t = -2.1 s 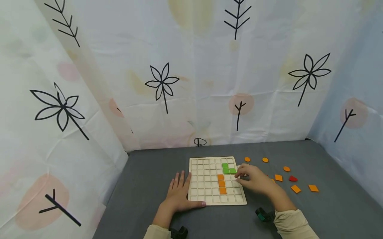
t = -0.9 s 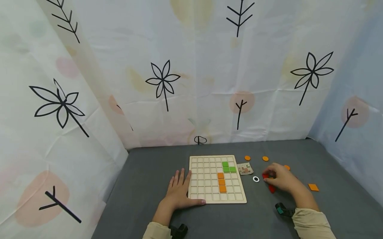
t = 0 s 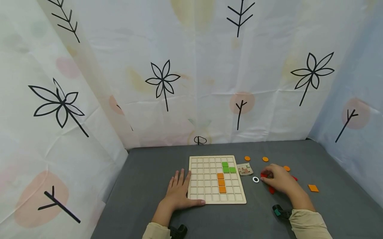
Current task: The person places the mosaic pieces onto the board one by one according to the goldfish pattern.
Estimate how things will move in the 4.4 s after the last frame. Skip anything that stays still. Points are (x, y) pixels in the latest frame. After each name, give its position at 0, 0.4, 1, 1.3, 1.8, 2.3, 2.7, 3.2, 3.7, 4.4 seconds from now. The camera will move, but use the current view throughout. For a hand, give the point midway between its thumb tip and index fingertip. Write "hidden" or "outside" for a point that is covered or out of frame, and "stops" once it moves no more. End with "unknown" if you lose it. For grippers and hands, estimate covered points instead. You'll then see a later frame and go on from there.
red quarter-circle tile: (264, 175) (264, 176) (264, 175) (259, 172) (232, 187) (230, 189) stops
right hand: (261, 179) (261, 179) (261, 178) (255, 176) (229, 191) (226, 193) (225, 194) (226, 193) (226, 191) (239, 181)

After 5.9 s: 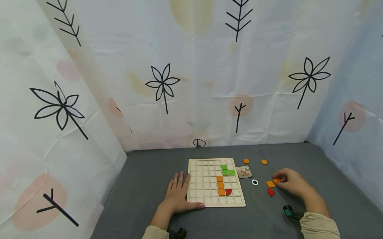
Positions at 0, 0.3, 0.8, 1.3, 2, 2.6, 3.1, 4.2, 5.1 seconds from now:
orange square tile: (277, 181) (275, 177) (247, 176) (215, 189) (214, 193) stops
right hand: (276, 182) (272, 180) (244, 179) (213, 192) (212, 196) (212, 196) (224, 189) (288, 193) (292, 195)

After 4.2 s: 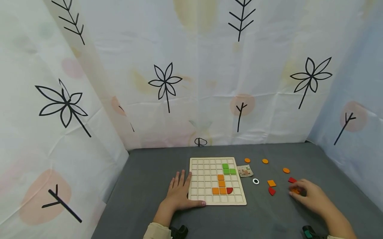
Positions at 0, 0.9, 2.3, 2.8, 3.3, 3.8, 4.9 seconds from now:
orange square tile: (296, 191) (294, 191) (223, 178) (215, 184) stops
right hand: (289, 192) (293, 194) (222, 184) (215, 189) (215, 188) (216, 188) (293, 183)

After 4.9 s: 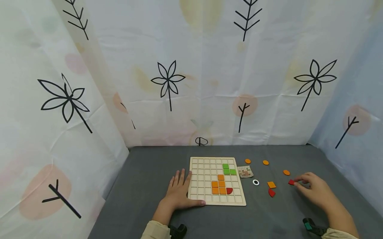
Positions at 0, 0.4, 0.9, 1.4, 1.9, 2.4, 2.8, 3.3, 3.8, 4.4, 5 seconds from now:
orange square tile: (313, 192) (313, 192) (311, 192) (309, 190) (294, 181) (247, 170) (216, 172) (214, 177) stops
right hand: (294, 185) (314, 195) (314, 198) (310, 196) (294, 186) (246, 174) (216, 177) (212, 182) (213, 181) (213, 180) (222, 175)

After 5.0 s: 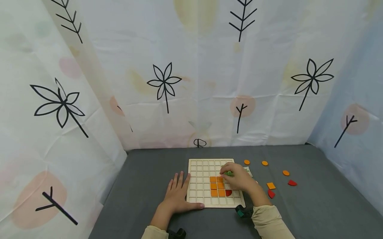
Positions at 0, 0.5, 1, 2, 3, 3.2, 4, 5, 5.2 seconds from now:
red quarter-circle tile: (292, 183) (292, 183) (291, 184) (290, 184) (264, 176) (249, 175) (207, 191) (207, 193) (207, 194)
right hand: (221, 177) (249, 172) (284, 179) (290, 187) (260, 180) (246, 179) (204, 194) (204, 197) (205, 198)

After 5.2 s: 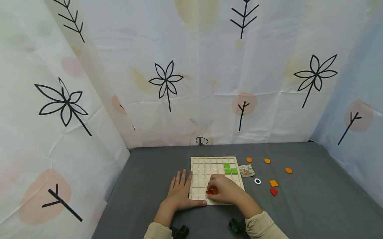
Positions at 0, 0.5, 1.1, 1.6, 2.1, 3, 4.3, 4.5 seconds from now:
right hand: (207, 196) (207, 195) (207, 193) (206, 193) (207, 191) (233, 179) (273, 188) (271, 186)

